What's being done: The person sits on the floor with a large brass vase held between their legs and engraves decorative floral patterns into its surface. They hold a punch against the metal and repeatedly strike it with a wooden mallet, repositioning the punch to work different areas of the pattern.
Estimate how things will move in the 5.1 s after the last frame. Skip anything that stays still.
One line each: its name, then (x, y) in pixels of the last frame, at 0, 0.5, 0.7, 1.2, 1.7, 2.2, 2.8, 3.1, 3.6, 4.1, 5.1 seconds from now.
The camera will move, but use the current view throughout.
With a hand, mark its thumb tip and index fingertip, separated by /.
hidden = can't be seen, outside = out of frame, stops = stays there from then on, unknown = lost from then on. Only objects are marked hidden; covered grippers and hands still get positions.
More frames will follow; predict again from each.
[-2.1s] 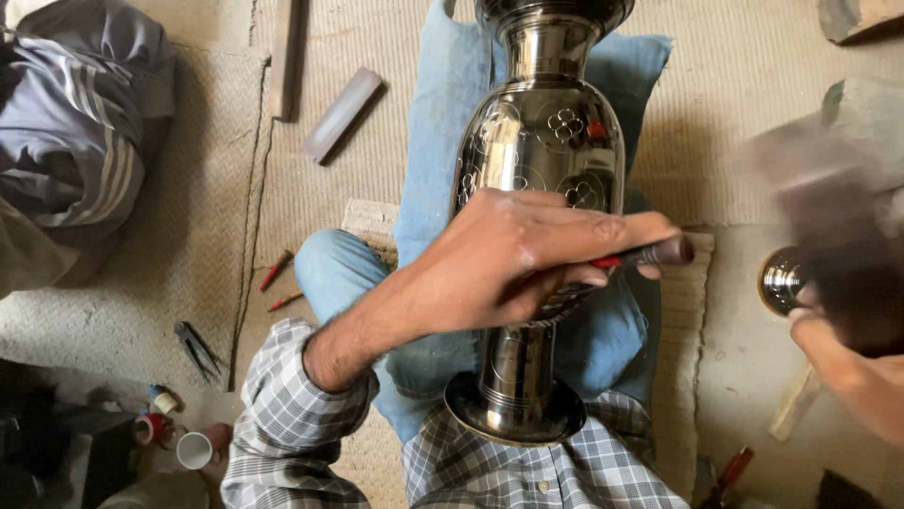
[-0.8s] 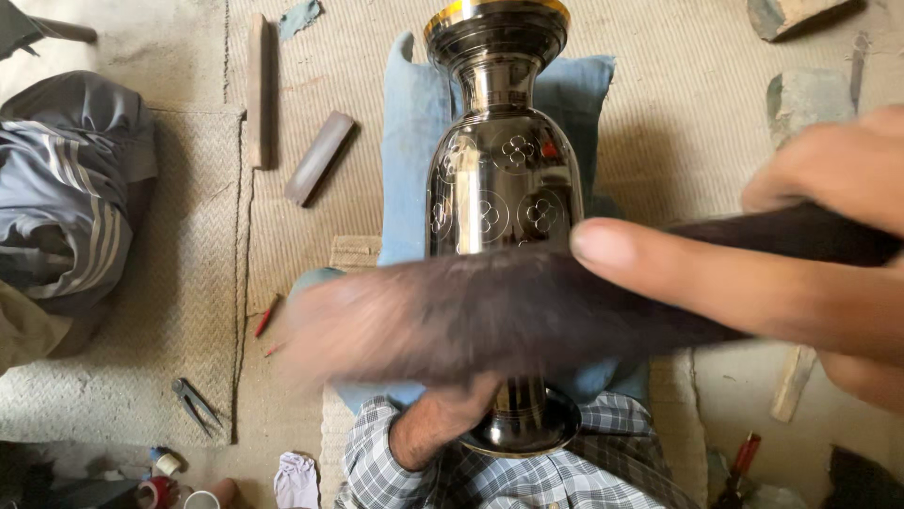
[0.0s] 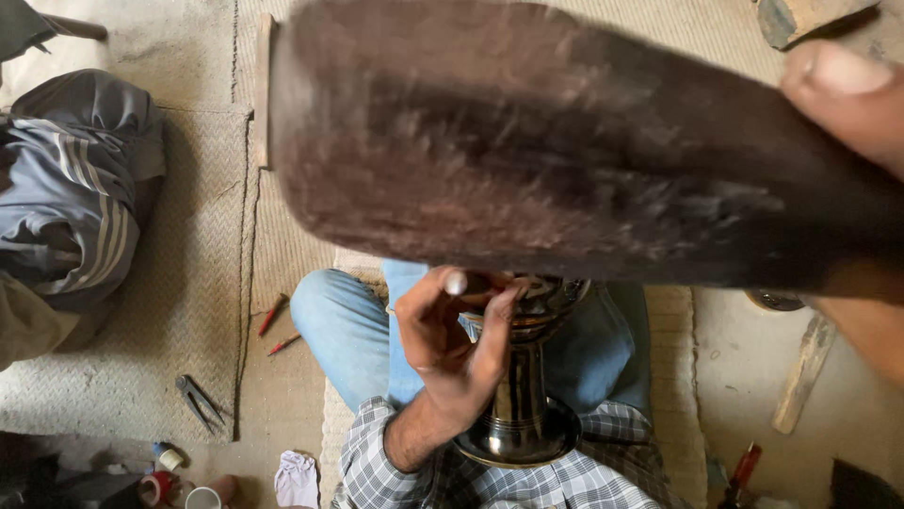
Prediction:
metal punch with red band: (463, 287) (519, 270) (541, 266) (597, 280) (630, 327) (619, 353) (610, 222) (628, 265) (623, 272) (576, 215) (502, 213)
dark wooden mallet: (593, 163) (658, 200) (682, 196) (842, 285) (797, 350) (801, 414) (732, 357) (810, 342) (828, 312) (826, 200) (636, 122)
left hand: (506, 298)/(453, 276) (527, 285)/(517, 252) (539, 281)/(545, 243) (565, 302)/(598, 251) (569, 306)/(654, 311) (584, 344)/(664, 357) (596, 255)/(647, 186) (586, 287)/(683, 240) (577, 290)/(674, 255) (548, 244)/(599, 169) (511, 240)/(480, 167)
right hand: (776, 242)/(696, 181) (767, 210)/(701, 149) (775, 221)/(739, 154) (799, 332)/(820, 302) (738, 349)/(763, 353) (696, 374)/(728, 368) (594, 361)/(661, 294) (721, 362)/(757, 341) (751, 318)/(775, 301) (755, 299)/(755, 287) (795, 167)/(679, 85)

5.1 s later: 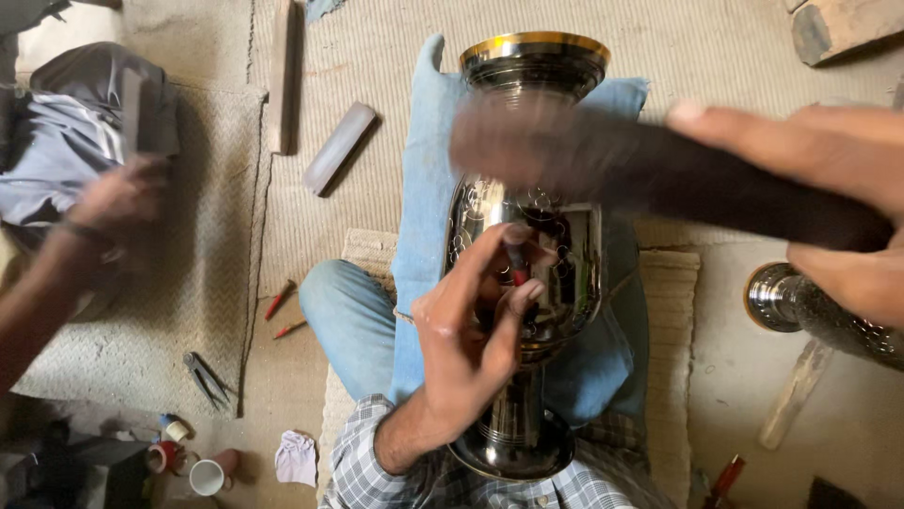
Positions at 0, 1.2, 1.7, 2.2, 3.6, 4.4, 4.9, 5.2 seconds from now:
metal punch with red band: (518, 263) hidden (478, 282) (527, 268) (614, 305) (631, 321) (550, 272) (558, 285)
dark wooden mallet: (657, 173) (631, 249) (602, 164) (680, 210) (809, 290) (862, 328) (758, 237) (716, 253)
left hand: (525, 287)/(500, 219) (517, 309)/(459, 283) (517, 298)/(459, 269) (538, 281)/(517, 233) (590, 324)/(664, 278) (564, 313)/(665, 295) (555, 290)/(536, 238) (558, 297)/(552, 246)
right hand: (809, 235)/(703, 146) (774, 263)/(624, 226) (796, 217)/(641, 177) (823, 226)/(698, 160) (773, 351)/(826, 305) (772, 353)/(838, 308) (810, 308)/(841, 222) (838, 309)/(813, 217)

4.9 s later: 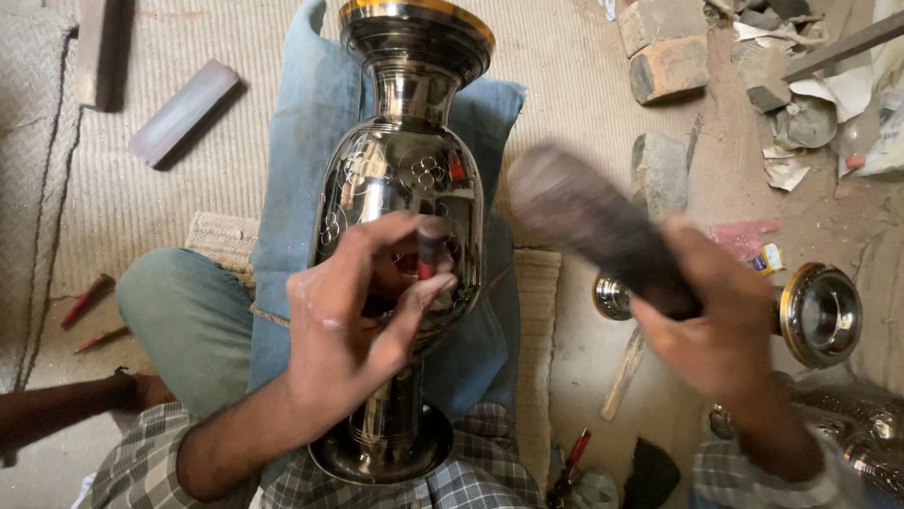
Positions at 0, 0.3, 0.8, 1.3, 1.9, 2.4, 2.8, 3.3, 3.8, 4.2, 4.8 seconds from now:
metal punch with red band: (428, 257) (436, 270) (468, 269) (495, 280) (510, 314) (510, 356) (520, 332) (516, 346) (482, 271) (482, 321) (484, 354)
dark wooden mallet: (605, 233) (575, 243) (707, 215) (654, 270) (652, 335) (673, 419) (641, 389) (599, 391) (683, 417) (699, 356) (589, 370)
left hand: (433, 277)/(415, 219) (435, 284)/(431, 229) (447, 291)/(476, 236) (460, 296)/(513, 257) (455, 314)/(546, 308) (454, 353)/(549, 366) (484, 346)/(561, 339) (483, 356)/(556, 368) (456, 295)/(512, 251) (452, 324)/(517, 310) (438, 350)/(531, 358)
right hand: (639, 295)/(663, 221) (660, 293)/(649, 211) (673, 308)/(723, 210) (631, 344)/(675, 260) (585, 374)/(617, 339) (558, 391)/(598, 375) (556, 390)/(631, 377) (562, 384)/(605, 379) (539, 380)/(589, 368) (563, 390)/(630, 367) (562, 400)/(615, 397)

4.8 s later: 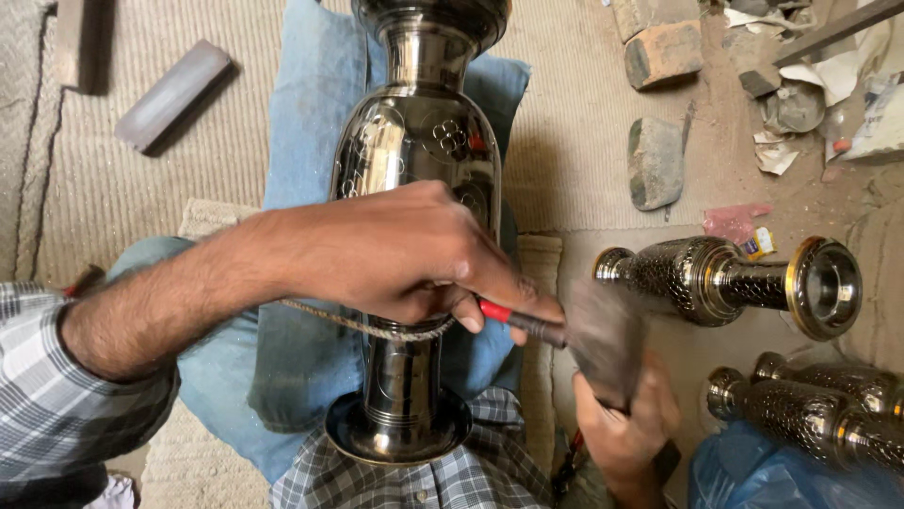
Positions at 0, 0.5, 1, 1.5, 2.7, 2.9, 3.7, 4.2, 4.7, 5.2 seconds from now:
metal punch with red band: (516, 320) (508, 344) (529, 303) (520, 295) (414, 231) (401, 231) (322, 317) (287, 355) (310, 375) (331, 335)
dark wooden mallet: (607, 344) (677, 441) (694, 372) (616, 327) (566, 119) (522, 109) (459, 234) (503, 364) (523, 379) (651, 353)
left hand: (465, 319)/(567, 320) (462, 325)/(547, 350) (486, 314)/(582, 303) (460, 292)/(569, 290) (420, 257)/(408, 202) (416, 254)/(400, 194) (367, 297)/(308, 256) (317, 353)/(253, 338) (344, 375)/(290, 353) (355, 354)/(332, 310)
right hand: (580, 377)/(637, 369) (605, 380)/(634, 380) (600, 360)/(654, 346) (615, 339)/(664, 333) (647, 211)/(639, 85) (662, 220)/(611, 82) (686, 272)/(532, 202) (472, 460)/(472, 366) (470, 451)/(477, 357) (514, 383)/(556, 323)

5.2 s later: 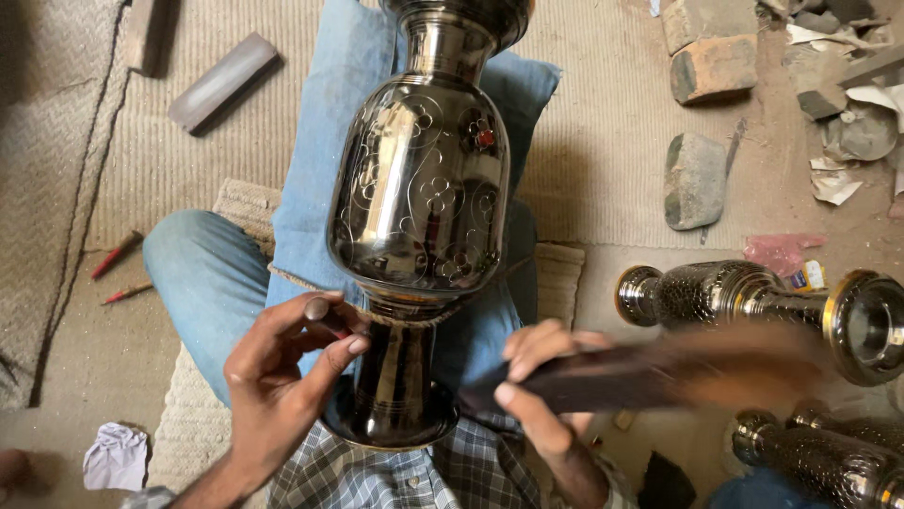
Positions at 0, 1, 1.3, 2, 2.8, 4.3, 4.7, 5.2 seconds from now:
metal punch with red band: (331, 320) (462, 351) (464, 350) (405, 331) (458, 346) (387, 329) (368, 345) (368, 338)
dark wooden mallet: (650, 375) (664, 361) (752, 408) (500, 294) (573, 329) (492, 268) (476, 284) (498, 283)
left hand: (352, 341)/(333, 296) (429, 360)/(491, 327) (418, 363)/(488, 328) (407, 351)/(409, 311) (416, 361)/(475, 323) (399, 346)/(391, 302) (388, 359)/(359, 325) (389, 351)/(350, 321)
right hand: (506, 389)/(554, 333) (590, 402)/(632, 373) (614, 392)/(636, 386) (604, 326)/(549, 281) (601, 385)/(620, 310) (573, 306)/(530, 233) (570, 280)/(462, 251) (605, 300)/(490, 246)

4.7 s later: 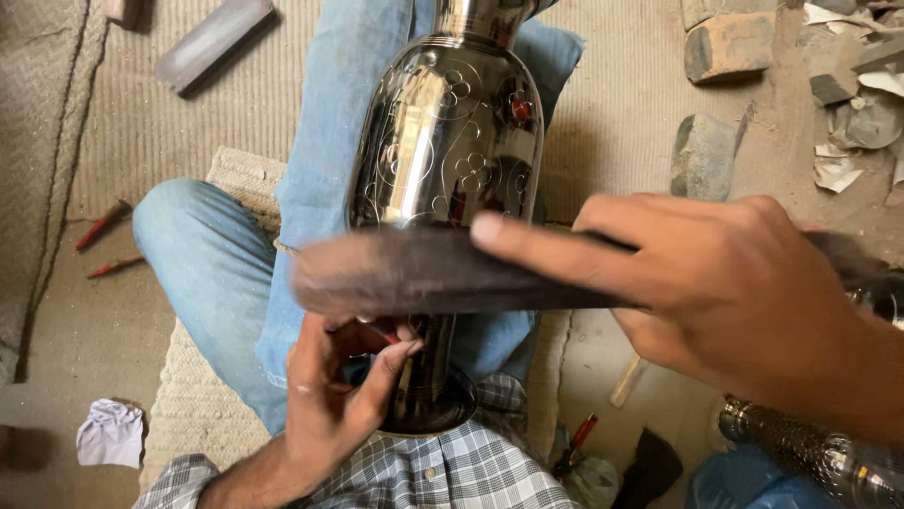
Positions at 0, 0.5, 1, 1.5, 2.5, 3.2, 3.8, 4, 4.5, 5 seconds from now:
metal punch with red band: (384, 331) (384, 324) (401, 326) (418, 316) (491, 360) (495, 394) (509, 348) (509, 348) (505, 369) (511, 377)
dark wooden mallet: (508, 271) (526, 269) (535, 233) (529, 256) (575, 358) (681, 450) (604, 374) (590, 373) (701, 451) (685, 440)
left hand: (404, 345)/(374, 310) (405, 337)/(365, 306) (418, 347)/(391, 317) (423, 342)/(416, 304) (437, 352)/(515, 343) (436, 391)/(537, 390) (450, 350)/(533, 330) (455, 346)/(514, 329) (464, 364)/(534, 356) (468, 366)/(516, 361)
right hand: (606, 269)/(498, 237) (637, 289)/(523, 231) (630, 290)/(630, 194) (622, 297)/(588, 211) (581, 395)/(616, 354) (592, 400)/(619, 405) (563, 388)/(626, 360) (546, 388)/(583, 372) (605, 400)/(654, 402) (601, 384)/(628, 390)

